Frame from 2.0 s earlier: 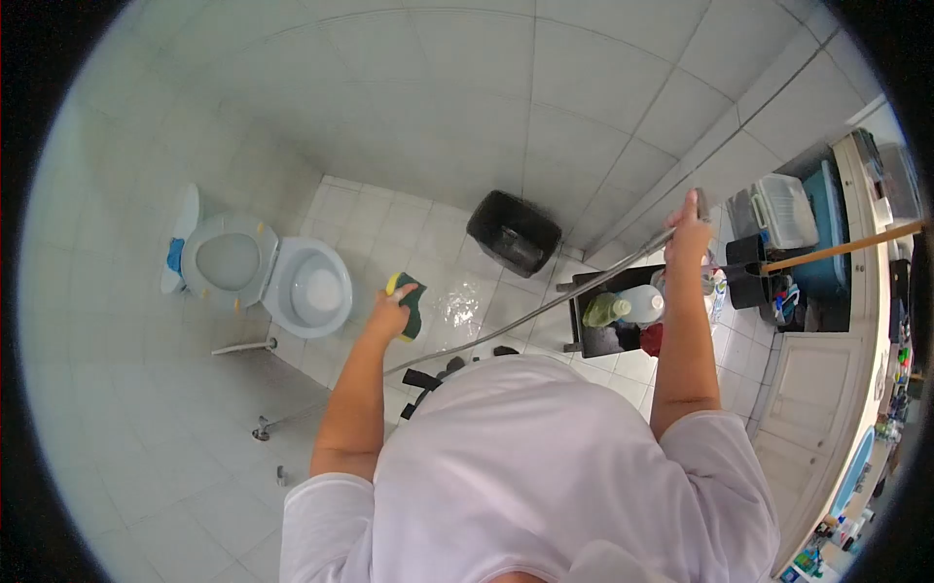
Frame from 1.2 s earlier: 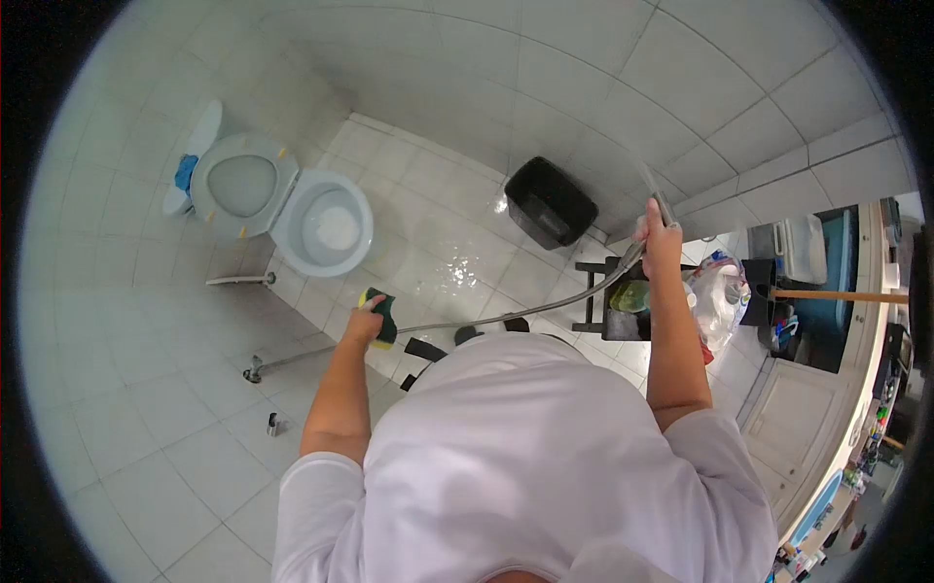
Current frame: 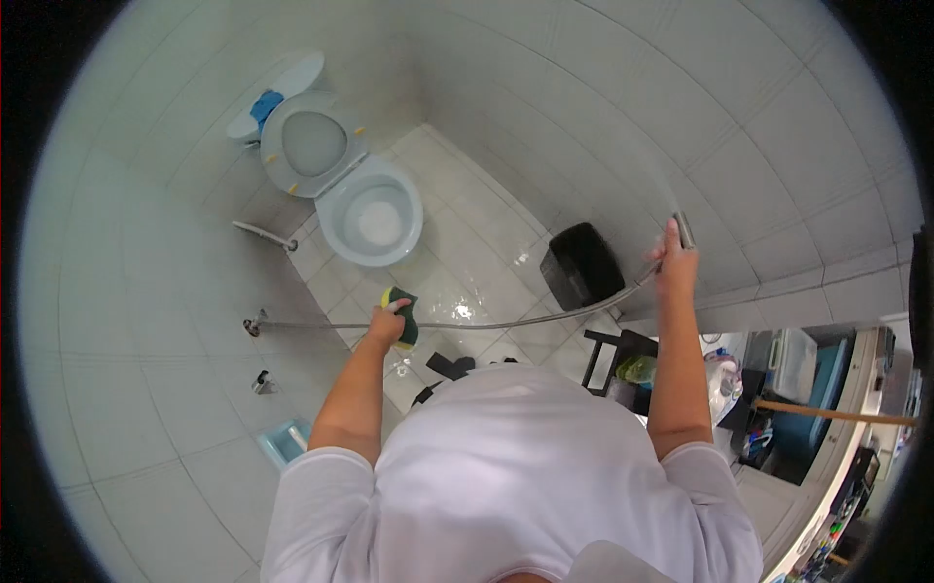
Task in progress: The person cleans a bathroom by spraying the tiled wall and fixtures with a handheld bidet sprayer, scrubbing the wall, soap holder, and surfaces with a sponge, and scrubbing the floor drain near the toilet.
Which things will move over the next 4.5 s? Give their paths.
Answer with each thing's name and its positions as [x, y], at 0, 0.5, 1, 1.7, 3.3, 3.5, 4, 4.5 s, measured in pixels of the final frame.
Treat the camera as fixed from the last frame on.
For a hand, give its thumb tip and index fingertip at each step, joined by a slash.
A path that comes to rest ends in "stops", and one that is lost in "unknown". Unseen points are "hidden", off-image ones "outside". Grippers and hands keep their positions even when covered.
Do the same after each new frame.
yellow and green sponge: [401, 315] [385, 323] [382, 330] [521, 240] [475, 178] [472, 186] [497, 231] [523, 247]
metal bidet sprayer with hose: [679, 238] [630, 198] [622, 201] [588, 195] [494, 143] [491, 153] [529, 209] [563, 228]
green plastic water dipper: hidden hidden hidden hidden hidden [605, 148] [592, 294] [580, 279]
left hand: [398, 317]/[407, 301] [383, 323]/[388, 305] [379, 331]/[383, 313] [533, 284]/[519, 259] [480, 194]/[469, 194] [478, 199]/[467, 200] [506, 250]/[498, 244] [528, 263]/[521, 258]
right hand: [669, 217]/[662, 227] [617, 182]/[614, 193] [607, 182]/[603, 194] [574, 171]/[572, 184] unknown

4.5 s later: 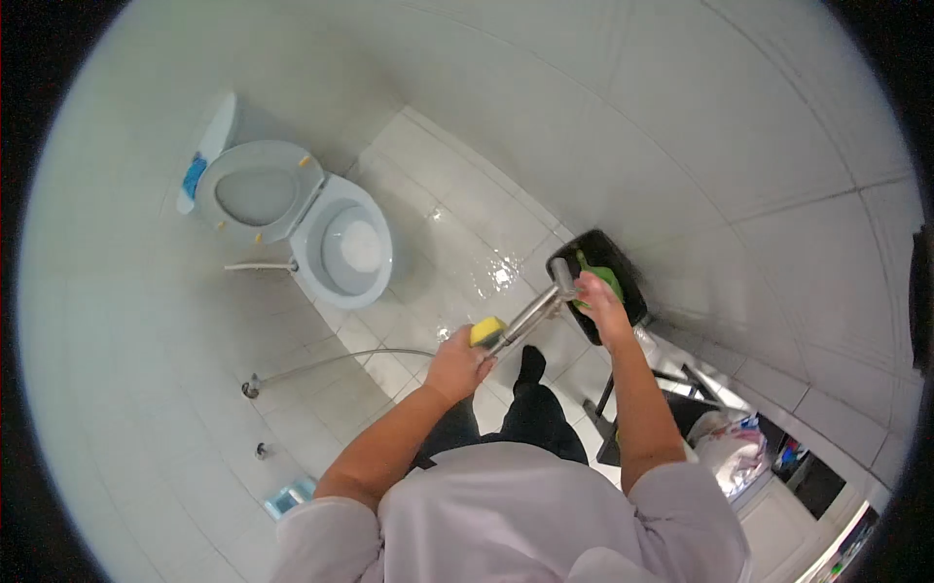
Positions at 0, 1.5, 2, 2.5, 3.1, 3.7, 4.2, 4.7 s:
yellow and green sponge: [486, 332] [311, 308] [329, 301] [233, 301] hidden hidden hidden [245, 321]
metal bidet sprayer with hose: [544, 296] [517, 173] [472, 176] [518, 202] [507, 171] [413, 168] [528, 232] [563, 283]
left hand: [492, 357]/[484, 347] [324, 324]/[328, 321] [343, 320]/[342, 311] [247, 305]/[246, 300] unknown
right hand: [591, 279]/[582, 271] [472, 124]/[484, 152] [421, 136]/[436, 155] [477, 148]/[483, 174] [459, 131]/[475, 147] [363, 129]/[386, 156] [491, 210]/[506, 223] [533, 260]/[543, 275]

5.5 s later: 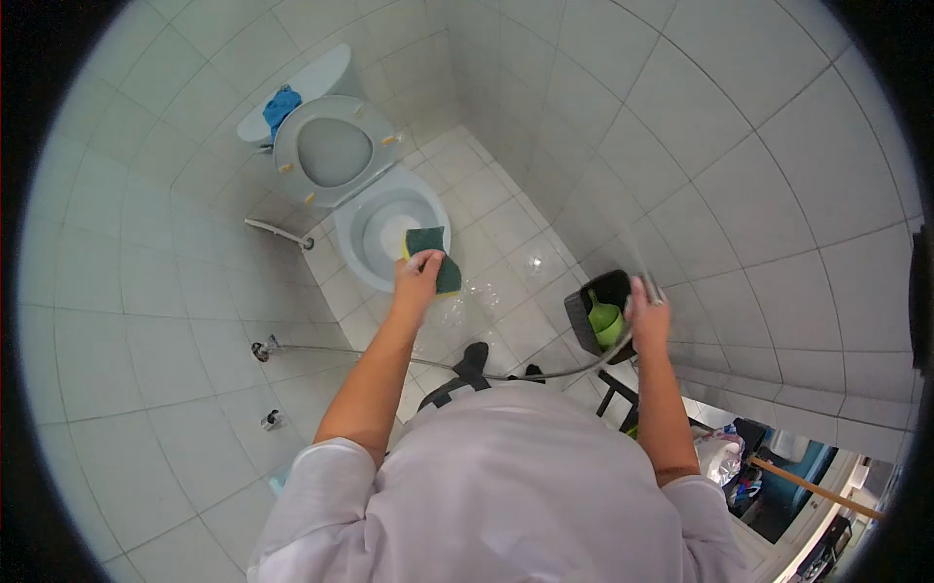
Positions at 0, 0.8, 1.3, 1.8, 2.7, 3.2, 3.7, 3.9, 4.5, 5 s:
yellow and green sponge: [430, 258] [407, 279] [413, 280] [437, 274] [493, 274] [504, 295] [475, 277] [420, 262] [382, 398] [450, 500]
metal bidet sprayer with hose: [647, 294] [599, 244] [598, 271] [659, 311] [673, 439] [663, 429] [649, 346] [624, 296] [424, 262] [280, 533]
left hand: [436, 251]/[440, 256] [413, 273]/[417, 274] [422, 274]/[423, 275] [444, 268]/[445, 270] [502, 271]/[501, 273] [516, 293]/[512, 293] [482, 274]/[481, 276] [427, 254]/[429, 259] [379, 390]/[381, 391] [444, 501]/[444, 494]
right hand: [636, 275]/[635, 290] [578, 230]/[583, 242] [578, 260]/[583, 272] [655, 290]/[647, 301] [683, 423]/[672, 426] [670, 419]/[659, 422] [646, 322]/[638, 330] [611, 280]/[611, 291] [412, 294]/[419, 272] [307, 565]/[296, 530]

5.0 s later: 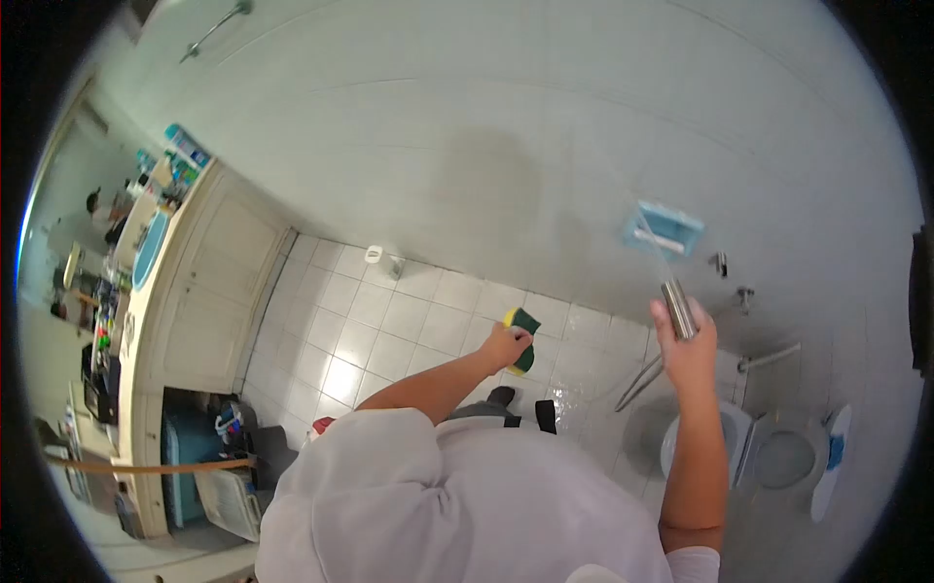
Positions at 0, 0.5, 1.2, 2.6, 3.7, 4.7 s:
yellow and green sponge: [522, 337] [451, 302] [423, 244] [547, 185] [638, 159] [589, 163]
metal bidet sprayer with hose: [679, 312] [513, 28] [438, 31] outside hidden hidden
left hand: [529, 336]/[528, 335] [459, 299]/[459, 298] [441, 243]/[435, 239] [563, 206]/[551, 200] [648, 193]/[632, 183] [605, 200]/[590, 195]
right hand: [652, 302]/[664, 312] [470, 22]/[518, 50] [397, 32]/[440, 50] outside unknown

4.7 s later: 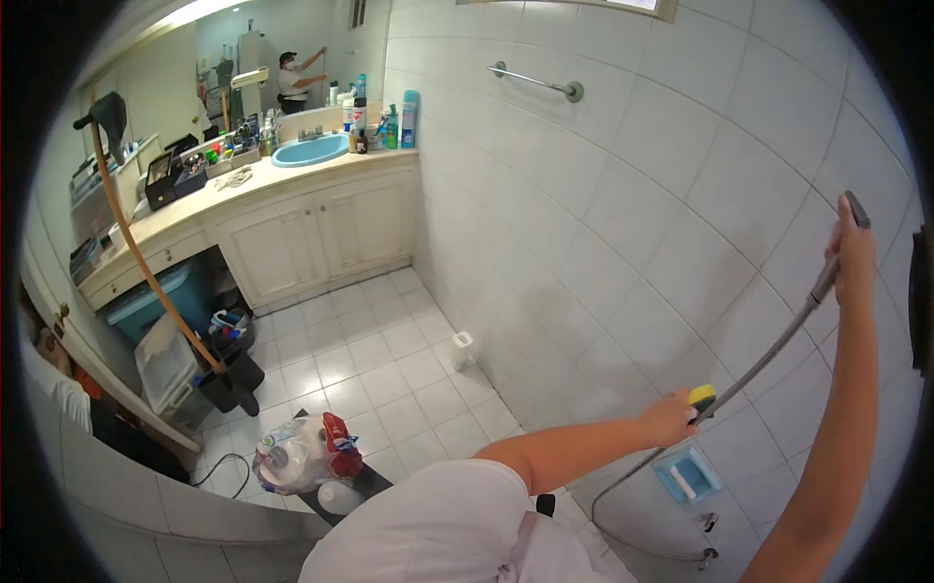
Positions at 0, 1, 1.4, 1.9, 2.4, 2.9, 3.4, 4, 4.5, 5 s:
yellow and green sponge: [700, 401] [661, 418] [628, 409] [607, 422] [620, 408] [607, 411] [577, 417] [567, 431] [554, 432] [558, 433]
metal bidet sprayer with hose: [849, 227] [860, 293] [869, 382] [803, 370] [796, 366] [761, 392] [728, 467] [687, 507] [694, 486] [719, 416]
left hand: [695, 428]/[686, 420] [663, 434]/[659, 427] [637, 420]/[631, 416] [618, 429]/[612, 427] [632, 415]/[627, 412] [618, 416]/[613, 415] [590, 420]/[584, 420] [580, 434]/[573, 434] [566, 434]/[560, 435] [567, 437]/[561, 439]
right hand: [839, 194]/[839, 230] [857, 262]/[854, 293] [870, 354]/[862, 377] [800, 348]/[794, 374] [790, 342]/[784, 367] [754, 375]/[751, 396] [726, 449]/[716, 463] [679, 495]/[675, 505] [687, 472]/[683, 484] [710, 401]/[705, 416]

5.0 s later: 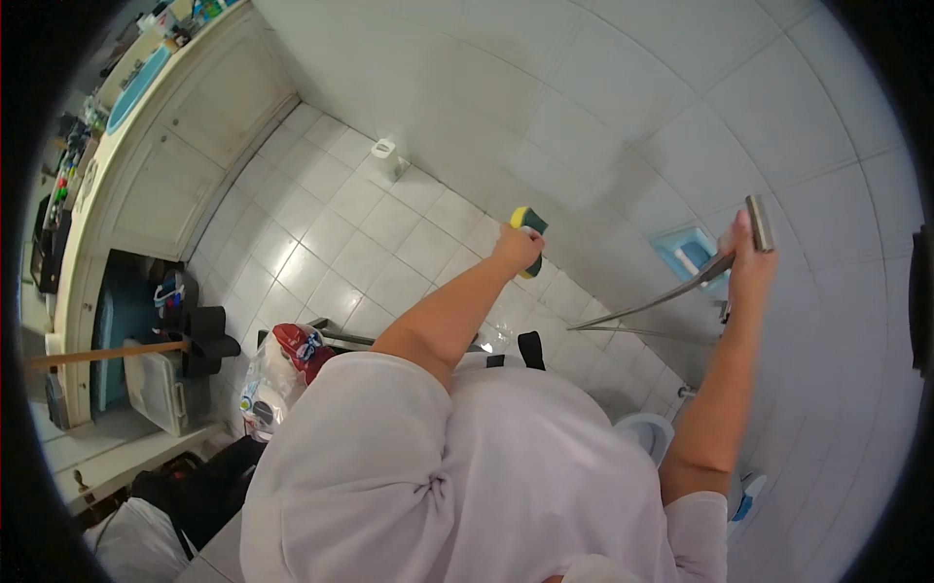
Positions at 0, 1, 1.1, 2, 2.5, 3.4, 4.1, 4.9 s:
yellow and green sponge: [528, 235] [514, 222] [513, 222] [511, 227] [513, 216] [510, 222] [505, 228] [500, 243]
metal bidet sprayer with hose: [754, 230] [755, 70] [732, 89] [721, 16] outside hidden [569, 93] [579, 194]
left hand: [541, 238]/[535, 241] [529, 226]/[523, 226] [529, 227]/[523, 226] [524, 229]/[519, 231] [530, 224]/[526, 224] [524, 227]/[520, 229] [519, 237]/[513, 238] [513, 254]/[508, 254]
right hand: [741, 207]/[733, 225] [732, 39]/[729, 62] [708, 72]/[712, 96] outside/[705, 20] outside unknown

